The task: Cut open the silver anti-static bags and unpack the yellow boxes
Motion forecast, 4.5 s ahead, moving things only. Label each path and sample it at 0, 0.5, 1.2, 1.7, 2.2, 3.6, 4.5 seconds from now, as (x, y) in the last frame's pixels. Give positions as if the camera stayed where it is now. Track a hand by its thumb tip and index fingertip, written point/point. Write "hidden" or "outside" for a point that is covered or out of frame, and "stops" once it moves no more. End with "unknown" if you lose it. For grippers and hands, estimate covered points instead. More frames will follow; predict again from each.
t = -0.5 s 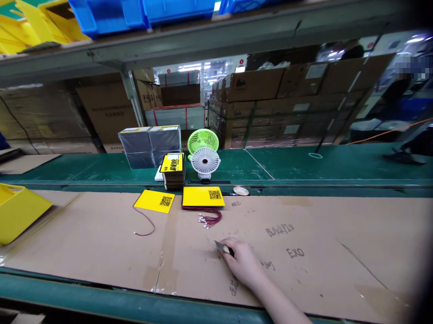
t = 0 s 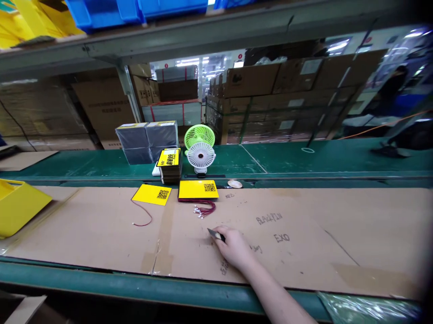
small metal cutter blade: (216, 235) (214, 242) (214, 240) (216, 235) (218, 229) (224, 218) (214, 228)
silver anti-static bag: hidden (152, 225) (180, 228) (190, 223) (189, 223) (190, 221) (194, 216)
right hand: (216, 236)/(212, 236) (221, 242)/(211, 231) (220, 241)/(212, 229) (227, 231)/(220, 223) (212, 229)/(212, 223) (225, 219)/(227, 222) (221, 230)/(215, 234)

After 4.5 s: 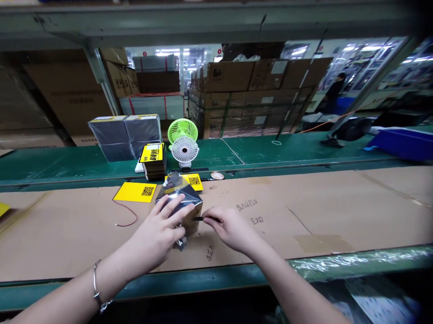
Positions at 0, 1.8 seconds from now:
silver anti-static bag: (180, 209) (211, 221)
left hand: (177, 233)/(182, 235) (141, 226)/(156, 223)
right hand: (207, 220)/(201, 224) (224, 218)/(214, 225)

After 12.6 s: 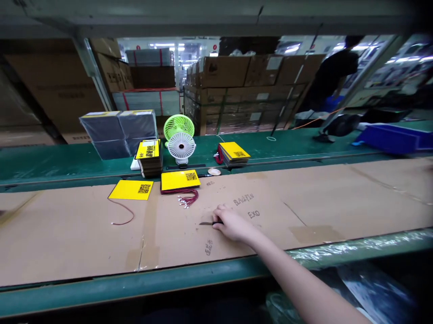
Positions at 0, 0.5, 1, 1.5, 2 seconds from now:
small metal cutter blade: (208, 223) (203, 188) (205, 185) (206, 185) (214, 177)
silver anti-static bag: hidden hidden (145, 226) (200, 210) (196, 211)
right hand: (215, 226)/(218, 224) (204, 187)/(205, 183) (207, 185)/(206, 179) (206, 185)/(206, 182) (216, 184)/(211, 185)

